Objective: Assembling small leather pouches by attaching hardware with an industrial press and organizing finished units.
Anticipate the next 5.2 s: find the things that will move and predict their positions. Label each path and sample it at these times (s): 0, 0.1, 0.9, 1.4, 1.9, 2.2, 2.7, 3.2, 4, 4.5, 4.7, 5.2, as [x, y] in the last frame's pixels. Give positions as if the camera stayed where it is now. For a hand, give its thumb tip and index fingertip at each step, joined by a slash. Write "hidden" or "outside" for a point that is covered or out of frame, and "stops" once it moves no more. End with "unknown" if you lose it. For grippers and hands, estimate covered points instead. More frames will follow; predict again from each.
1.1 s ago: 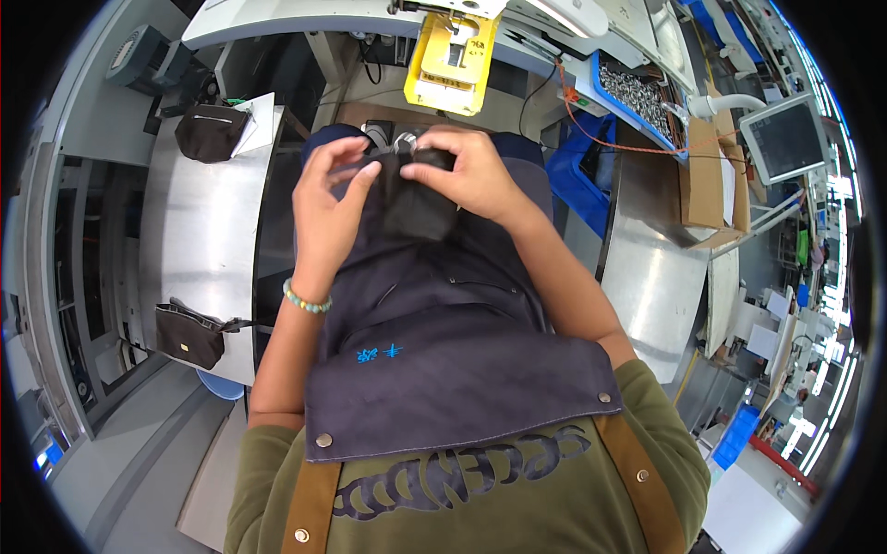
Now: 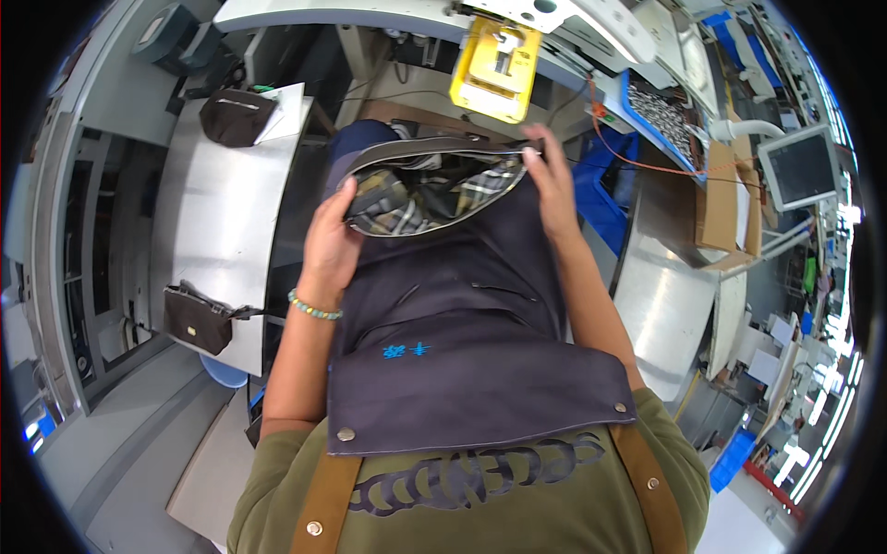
dark brown zippered pouch with brown strap: [435, 186] [422, 188] [280, 232] [216, 254] [266, 399] [245, 443] [211, 357] [158, 324] [189, 273] [199, 257] [196, 261] [192, 287]
left hand: [345, 181]/[373, 178] [336, 184]/[366, 180] [291, 241]/[331, 218] [237, 294]/[246, 279] [282, 393]/[284, 379] [269, 432]/[276, 430] [243, 376]/[232, 375] [190, 327]/[180, 327] [245, 262]/[224, 286] [207, 265]/[214, 281] [214, 266]/[198, 290] [208, 303]/[188, 327]
right hand: [528, 153]/[533, 130] [510, 156]/[504, 135] [347, 300]/[316, 253] [425, 196]/[413, 185] [378, 385]/[340, 388] [365, 346]/[346, 347] [384, 278]/[380, 281] [402, 263]/[399, 266] [450, 232]/[446, 238] [477, 228]/[473, 228] [465, 233]/[464, 231] [464, 235]/[463, 233]

